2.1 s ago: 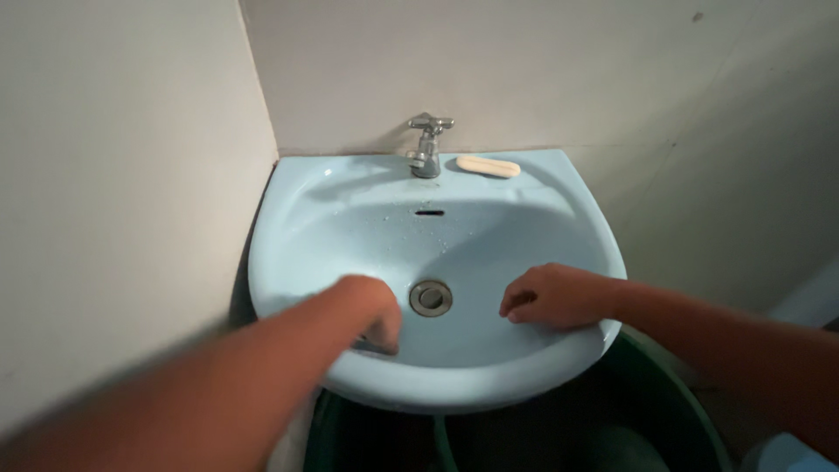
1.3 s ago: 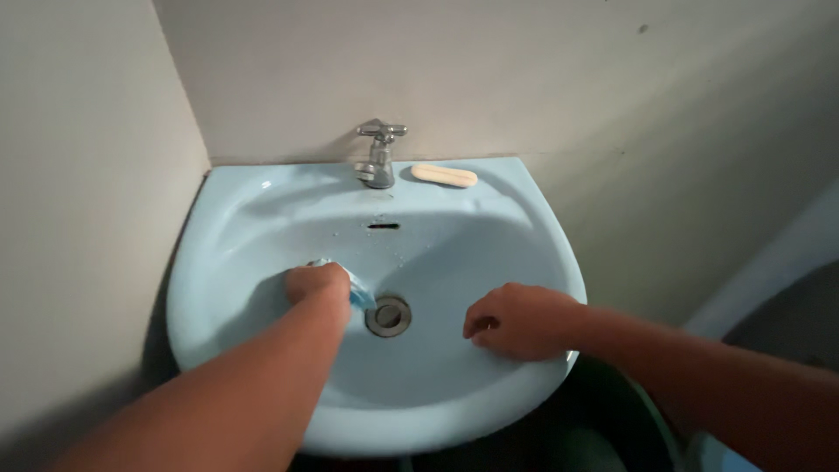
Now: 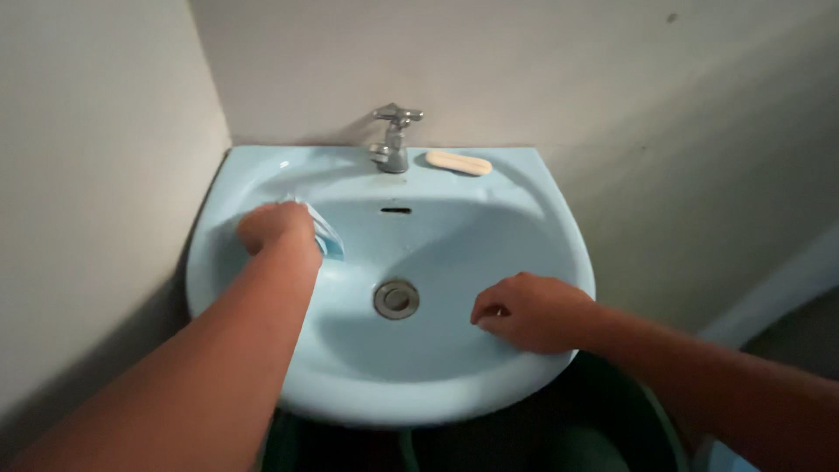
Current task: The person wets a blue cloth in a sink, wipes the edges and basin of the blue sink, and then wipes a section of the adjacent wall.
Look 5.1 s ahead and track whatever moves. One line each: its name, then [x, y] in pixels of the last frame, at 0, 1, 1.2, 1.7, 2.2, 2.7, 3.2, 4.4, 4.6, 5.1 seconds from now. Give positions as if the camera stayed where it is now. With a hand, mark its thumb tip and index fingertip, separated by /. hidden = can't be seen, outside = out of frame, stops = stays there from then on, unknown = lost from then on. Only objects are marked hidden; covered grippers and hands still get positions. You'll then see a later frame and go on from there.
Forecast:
blue cloth: [323, 232] [445, 244] [487, 253] [496, 320] [486, 306] [434, 348] [397, 285] [389, 225] [386, 230] [373, 239]
left hand: [300, 196]/[292, 204] [477, 246]/[455, 257] [495, 273]/[489, 257] [502, 323]/[512, 327] [390, 346]/[401, 347] [361, 354]/[354, 349] [394, 296]/[386, 255] [383, 206]/[376, 191] [384, 211]/[386, 205] [374, 209]/[374, 202]
right hand: [487, 324]/[480, 328] [511, 337]/[499, 340] [543, 306]/[524, 306] [500, 301]/[486, 300] [500, 327]/[491, 326] [469, 348]/[453, 353] [424, 261]/[417, 254] [421, 110]/[391, 102] [419, 105]/[393, 86] [406, 229]/[412, 225]

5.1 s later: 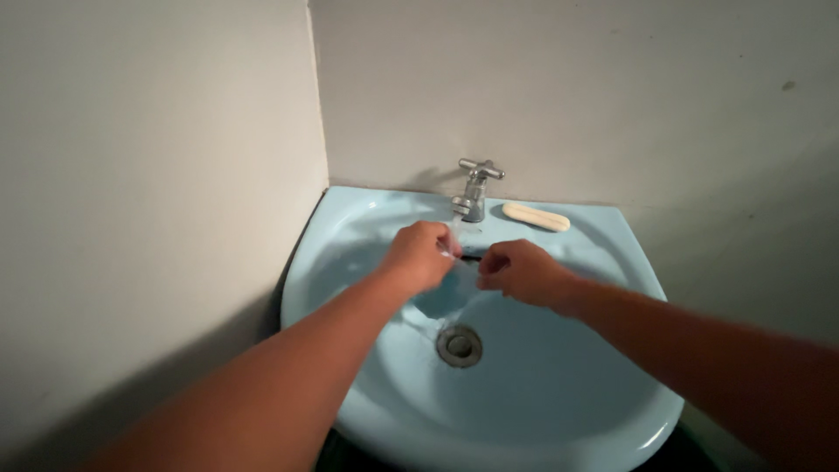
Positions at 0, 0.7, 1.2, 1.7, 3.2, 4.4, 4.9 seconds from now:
blue cloth: [448, 290] [451, 306] [459, 302] [468, 310] [451, 310] [499, 309] [469, 318]
left hand: [453, 262]/[453, 254] [454, 261]/[445, 262] [460, 265]/[468, 261] [464, 259]/[452, 256] [450, 275]/[452, 258] [473, 278]/[454, 278] [465, 283]/[452, 269]
right hand: [482, 284]/[487, 280] [467, 254]/[470, 249] [471, 254]/[475, 263] [484, 258]/[486, 257] [452, 274]/[451, 266] [514, 299]/[510, 301] [487, 310]/[484, 298]

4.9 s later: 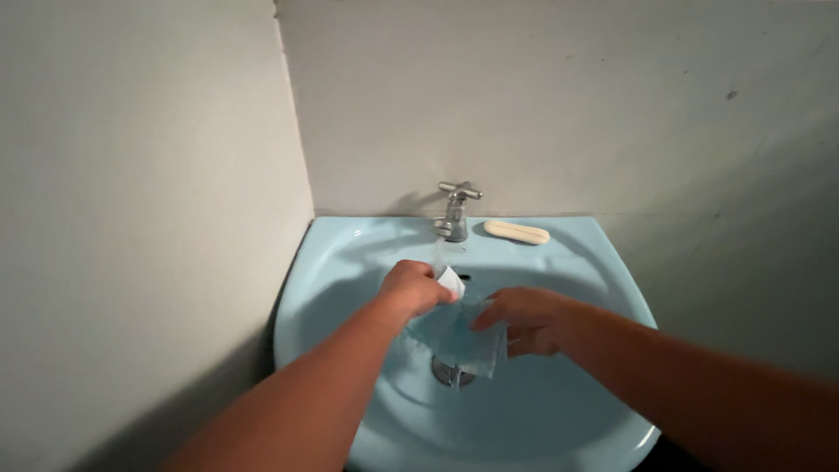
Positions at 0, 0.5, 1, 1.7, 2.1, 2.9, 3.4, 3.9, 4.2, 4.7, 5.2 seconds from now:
blue cloth: [459, 333] [415, 300] [409, 298] [447, 308] [451, 306] [397, 296] [523, 420] [525, 416] [375, 374] [378, 394] [361, 394]
chrome tap handle: [460, 190] [460, 190] [460, 190] [460, 190] [465, 182] [446, 176] [462, 185] stops
left hand: [453, 299]/[439, 286] [436, 263]/[427, 262] [380, 251]/[370, 264] [454, 285]/[458, 296] [452, 279]/[451, 285] [386, 289]/[390, 285] [484, 423]/[486, 416] [531, 429]/[494, 418] [366, 369]/[368, 361] [369, 401]/[370, 389] [367, 403]/[357, 393]
right hand: [475, 324]/[472, 312] [432, 285]/[425, 276] [451, 294]/[447, 302] [500, 250]/[490, 253] [471, 196]/[465, 177] [453, 183]/[462, 180] [531, 297]/[523, 305] [562, 386]/[558, 382] [563, 377]/[561, 378] [567, 367]/[563, 368] [566, 364]/[562, 365]

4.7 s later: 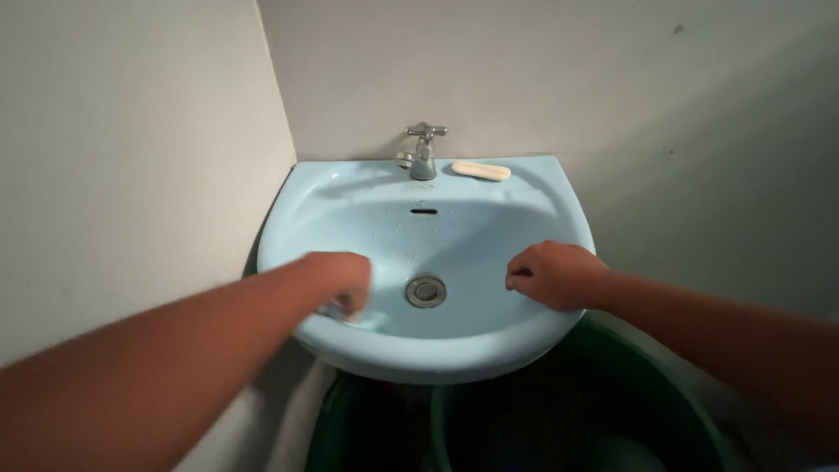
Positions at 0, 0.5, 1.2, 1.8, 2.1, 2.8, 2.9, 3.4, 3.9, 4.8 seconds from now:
blue cloth: [357, 316] [340, 314] [432, 323] [347, 314] [427, 326] [333, 309] [347, 315] [458, 328] [524, 289] [521, 294]
left hand: [348, 321]/[350, 314] [345, 321]/[338, 314] [415, 325]/[417, 316] [348, 319]/[344, 309] [414, 327]/[419, 321] [337, 302]/[333, 292] [344, 304]/[342, 300] [441, 336]/[454, 325] [419, 336]/[392, 331] [410, 348]/[397, 333]
right hand: [514, 284]/[514, 289] [513, 283]/[513, 286] [514, 279]/[513, 285] [513, 281]/[514, 285] [510, 279]/[511, 283] [516, 282]/[517, 286] [519, 282]/[518, 286] [474, 337]/[455, 320] [538, 288]/[546, 286] [528, 298]/[534, 300]

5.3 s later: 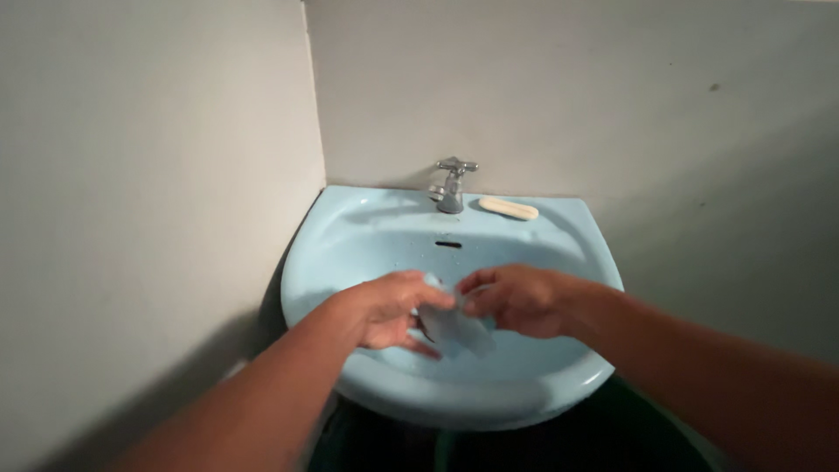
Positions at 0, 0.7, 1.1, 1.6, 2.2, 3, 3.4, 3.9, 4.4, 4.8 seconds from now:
blue cloth: [455, 323] [412, 287] [427, 267] [433, 274] [446, 271] [439, 259] [419, 270] [415, 260] [401, 265] [396, 254]
left hand: [450, 302]/[446, 288] [412, 253]/[410, 260] [442, 242]/[435, 245] [446, 251]/[438, 252] [457, 257]/[448, 255] [428, 255]/[419, 238] [406, 272]/[404, 256] [397, 246]/[391, 244] [389, 254]/[387, 247] [354, 295]/[367, 299]
right hand: [469, 309]/[455, 298] [481, 168]/[487, 161] [464, 167]/[459, 167] [475, 161]/[449, 158] [471, 171]/[463, 160] [453, 249]/[441, 244] [434, 265]/[426, 258] [434, 246]/[427, 253] [408, 265]/[411, 266] [396, 254]/[399, 237]

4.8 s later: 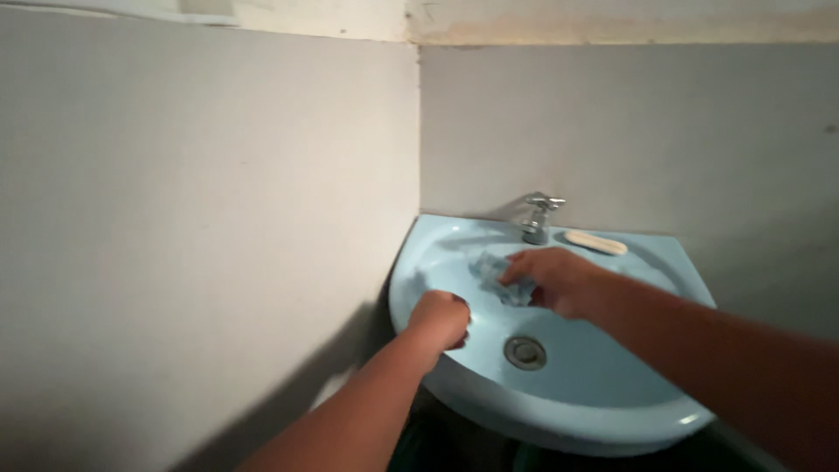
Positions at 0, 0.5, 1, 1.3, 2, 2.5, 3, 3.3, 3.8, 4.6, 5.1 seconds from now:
blue cloth: [501, 278] [370, 142] [382, 127] [367, 130] [341, 222] [357, 185] [353, 93] [359, 291] [368, 206] [391, 266] [395, 217]
left hand: [461, 312]/[471, 318] [441, 285]/[449, 285] [414, 224]/[401, 201] [346, 240]/[343, 199] [355, 313]/[322, 243] [371, 282]/[333, 227] [351, 192]/[339, 116] [363, 376]/[340, 298] [374, 306]/[349, 232] [391, 344]/[375, 291] [390, 284]/[373, 240]
right hand: [503, 278]/[503, 263] [386, 121]/[372, 130] [453, 76]/[390, 145] [477, 131]/[428, 189] [538, 250]/[520, 300] [565, 290]/[548, 337] [592, 328]/[583, 350] [600, 346]/[594, 365] [619, 366]/[618, 371] [630, 372]/[631, 378] [628, 373]/[631, 378]

